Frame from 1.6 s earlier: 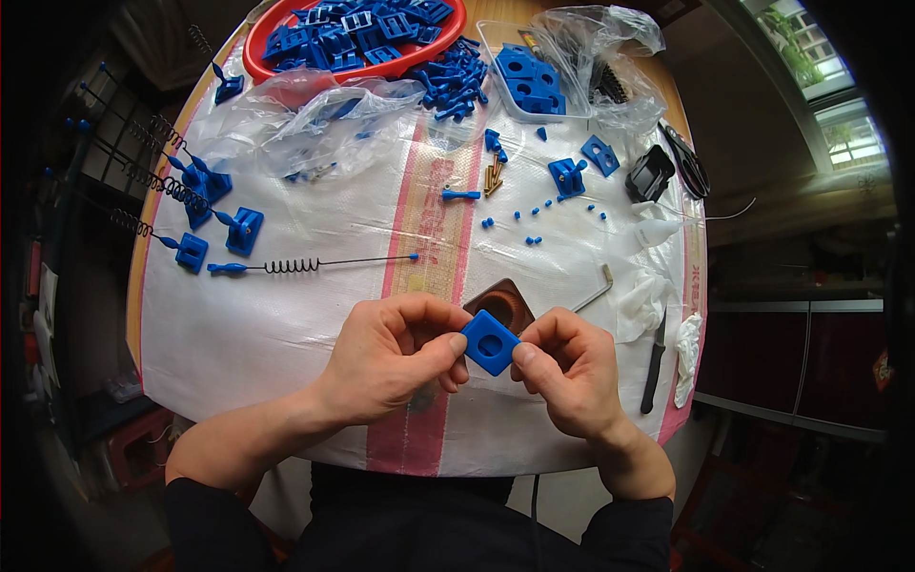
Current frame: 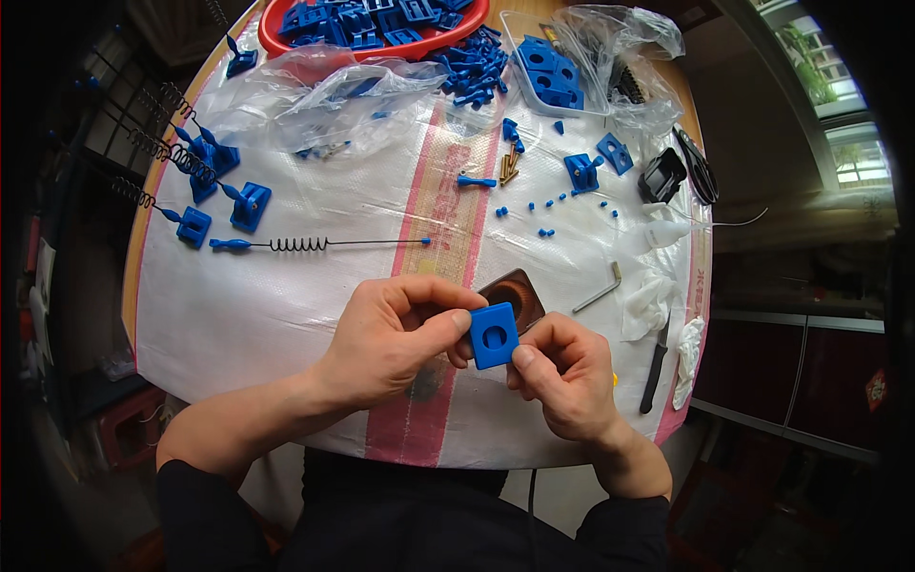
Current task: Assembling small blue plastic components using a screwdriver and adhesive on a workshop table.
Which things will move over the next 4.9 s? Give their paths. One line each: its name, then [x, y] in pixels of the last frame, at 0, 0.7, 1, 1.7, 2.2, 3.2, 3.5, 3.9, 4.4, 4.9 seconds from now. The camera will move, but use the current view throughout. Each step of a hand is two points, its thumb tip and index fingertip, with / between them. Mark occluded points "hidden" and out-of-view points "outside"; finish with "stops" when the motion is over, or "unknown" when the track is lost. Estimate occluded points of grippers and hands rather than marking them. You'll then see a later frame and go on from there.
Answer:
blue plastic base plate with round hole: [493, 336] [501, 337] [501, 342] [494, 360] [490, 333] [502, 326] [504, 339] [497, 339] [492, 334] [487, 323]
left hand: [465, 319]/[479, 305] [476, 340]/[479, 319] [477, 347]/[482, 327] [475, 340]/[480, 328] [465, 312]/[470, 310] [470, 332]/[471, 320] [475, 349]/[477, 337] [477, 339]/[480, 318] [470, 336]/[467, 319] [467, 321]/[459, 305]
right hand: [513, 352]/[518, 360] [512, 345]/[523, 343] [516, 345]/[524, 348] [511, 352]/[517, 356] [510, 346]/[510, 336] [523, 335]/[527, 329] [528, 334]/[530, 334] [515, 340]/[521, 333] [509, 339]/[514, 328] [510, 343]/[509, 329]

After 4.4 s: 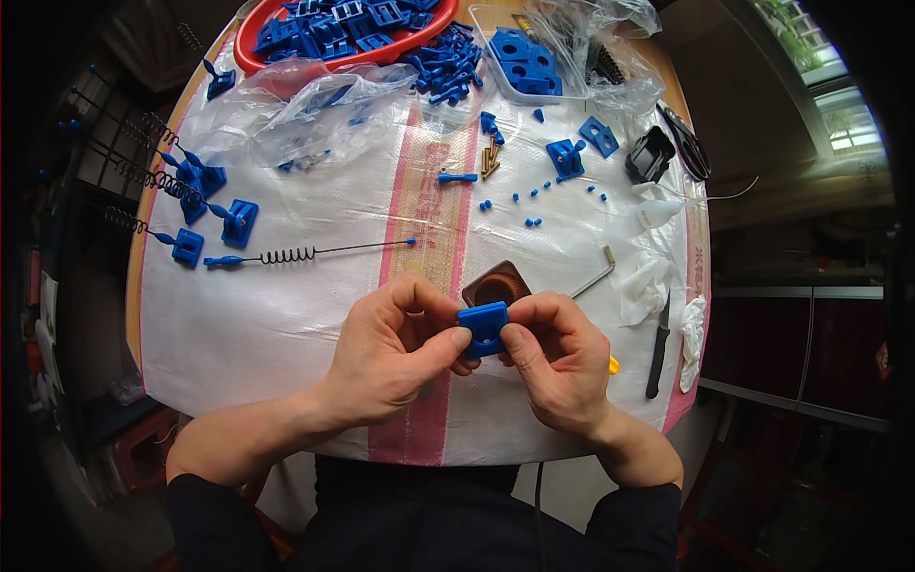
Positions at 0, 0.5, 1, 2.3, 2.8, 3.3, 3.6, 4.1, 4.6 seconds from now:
left hand: [461, 333]/[457, 317] [457, 318]/[449, 303] [451, 307]/[462, 293] [474, 352]/[486, 286] [476, 361]/[487, 291] [479, 365]/[494, 305] [476, 365]/[493, 307] [478, 361]/[486, 294] [469, 355]/[476, 278]
right hand: [502, 333]/[506, 321] [503, 337]/[501, 323] [499, 353]/[491, 304] [489, 355]/[492, 305] [486, 353]/[497, 301] [493, 351]/[502, 309] [495, 354]/[505, 316] [496, 355]/[513, 307] [496, 355]/[517, 284]

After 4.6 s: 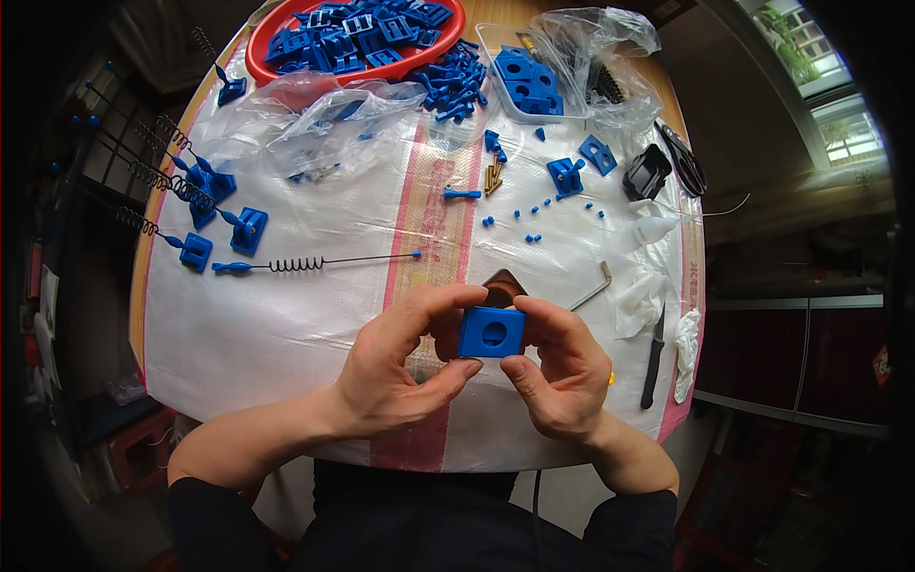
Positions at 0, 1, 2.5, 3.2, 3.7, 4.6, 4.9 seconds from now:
blue plastic base plate with round hole: [492, 332] [490, 342] [478, 351] [486, 356] [473, 349] [484, 348] [488, 346]
left hand: [471, 364]/[480, 291] [467, 375]/[482, 310] [474, 381]/[488, 322] [471, 385]/[498, 327] [465, 372]/[493, 314] [463, 352]/[478, 346] [462, 344]/[488, 330]
right hand: [497, 364]/[518, 297] [491, 369]/[517, 309] [487, 382]/[513, 317] [482, 392]/[508, 329] [484, 381]/[505, 316] [502, 358]/[500, 342] [506, 356]/[505, 341]

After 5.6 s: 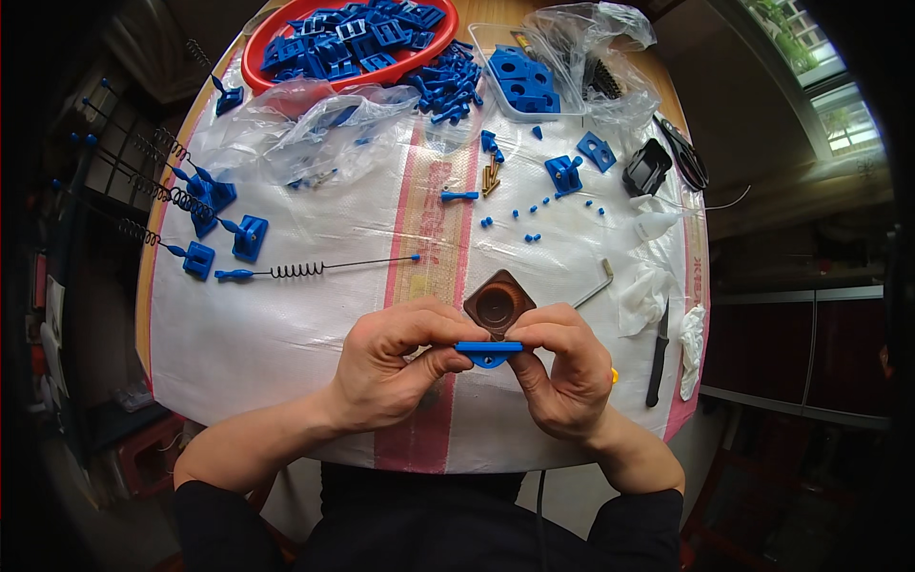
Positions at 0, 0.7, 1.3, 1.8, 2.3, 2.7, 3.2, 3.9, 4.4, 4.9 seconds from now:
blue plastic base plate with round hole: [489, 352] [493, 362] [489, 368] [484, 349] [485, 351] [484, 350] [480, 363] [484, 370] [482, 364] [484, 341]
left hand: [469, 360]/[483, 336] [466, 364]/[481, 344] [465, 365]/[463, 361] [469, 380]/[474, 321] [476, 391]/[491, 313] [476, 384]/[489, 318] [478, 395]/[496, 333] [476, 400]/[493, 341] [476, 389]/[495, 328] [461, 351]/[483, 310]
right hand: [504, 351]/[514, 336] [503, 362]/[521, 347] [505, 366]/[516, 356] [497, 376]/[518, 350] [489, 378]/[519, 331] [487, 386]/[495, 359] [489, 385]/[492, 369] [488, 394]/[497, 339] [486, 389]/[498, 339] [493, 359]/[513, 343]

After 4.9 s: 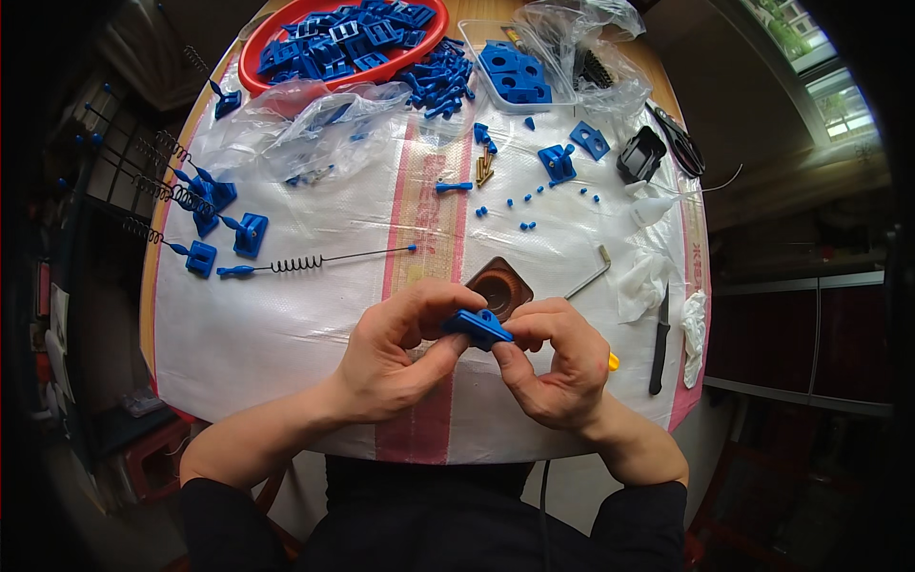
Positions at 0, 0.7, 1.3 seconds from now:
left hand: [458, 338]/[478, 296] [456, 344]/[458, 326] [457, 322]/[456, 305]

